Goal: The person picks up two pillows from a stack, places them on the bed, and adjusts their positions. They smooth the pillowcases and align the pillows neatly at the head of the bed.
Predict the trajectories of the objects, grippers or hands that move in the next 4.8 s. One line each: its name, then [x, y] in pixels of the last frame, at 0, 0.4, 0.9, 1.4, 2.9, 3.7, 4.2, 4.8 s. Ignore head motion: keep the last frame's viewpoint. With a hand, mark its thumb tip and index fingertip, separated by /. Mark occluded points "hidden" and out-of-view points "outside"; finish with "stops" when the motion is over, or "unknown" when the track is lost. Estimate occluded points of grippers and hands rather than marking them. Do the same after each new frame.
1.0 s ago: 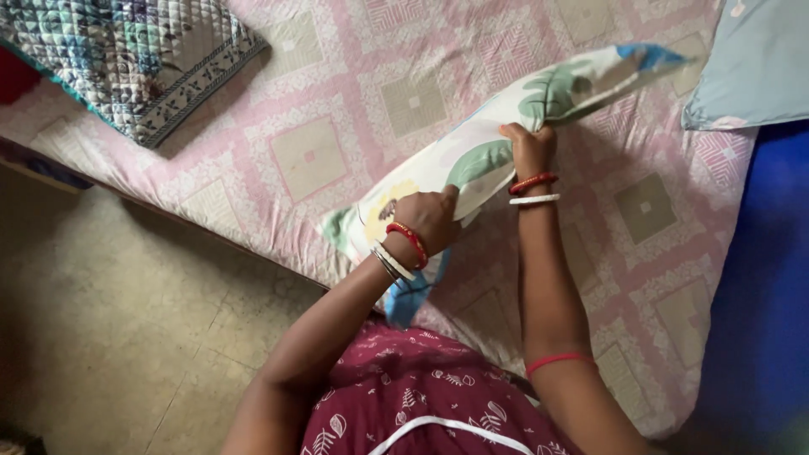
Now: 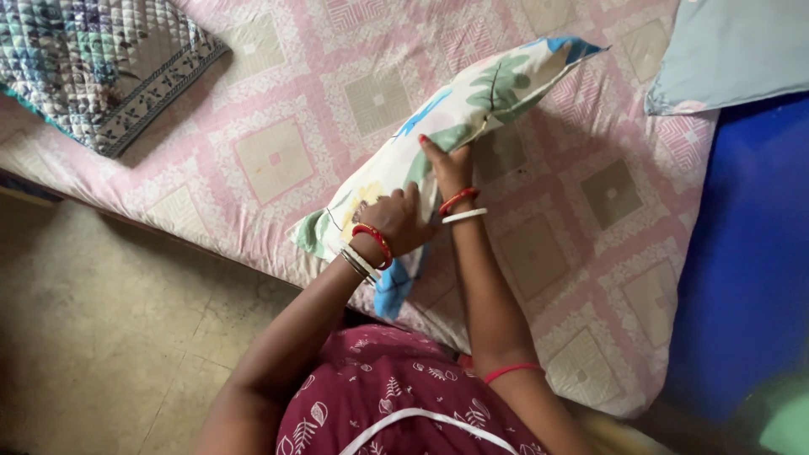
white leaf-print pillow: [432, 154] [436, 194] [437, 221] [402, 226] [420, 219] [434, 212] stops
left hand: [437, 223]/[410, 194] [426, 249]/[413, 234] [395, 214]/[382, 190] [422, 152]/[362, 107] [386, 48]/[365, 4] [372, 59]/[358, 62] [433, 152]/[431, 136] [435, 164]/[453, 130]
right hand: [420, 138]/[447, 116] [465, 178]/[474, 176] [451, 214]/[457, 187] [407, 234]/[419, 193] [489, 340]/[509, 321] [501, 333]/[526, 336] [487, 330]/[512, 332] [480, 332]/[502, 335]

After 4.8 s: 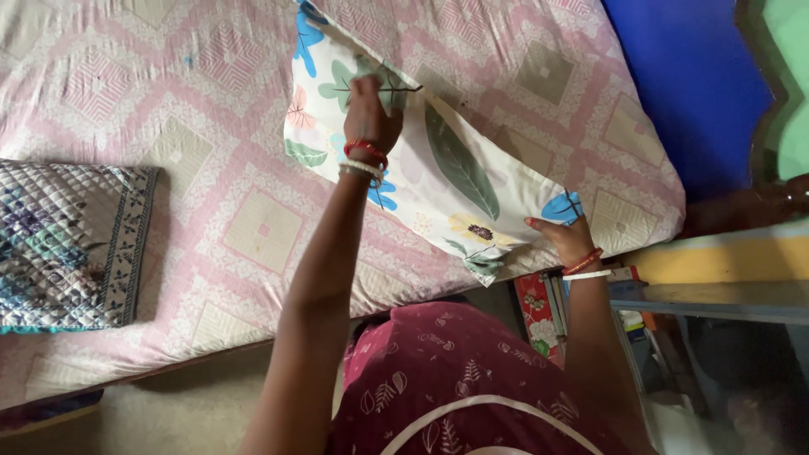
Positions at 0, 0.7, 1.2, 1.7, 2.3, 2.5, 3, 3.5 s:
white leaf-print pillow: [427, 152] [424, 164] [438, 166] [439, 151] [606, 85] [673, 48] [711, 10] [702, 21]
left hand: [395, 118]/[390, 78] [457, 120]/[422, 146] [442, 122]/[436, 158] [445, 101]/[437, 134] [625, 24]/[604, 56] outside/[675, 8] outside [690, 96]/[684, 60]
right hand: [529, 222]/[549, 211] [528, 253]/[539, 235] [532, 247]/[545, 234] [513, 246]/[516, 237] [625, 198]/[648, 189] [687, 164]/[704, 157] [729, 114]/[741, 120] [746, 105]/outside

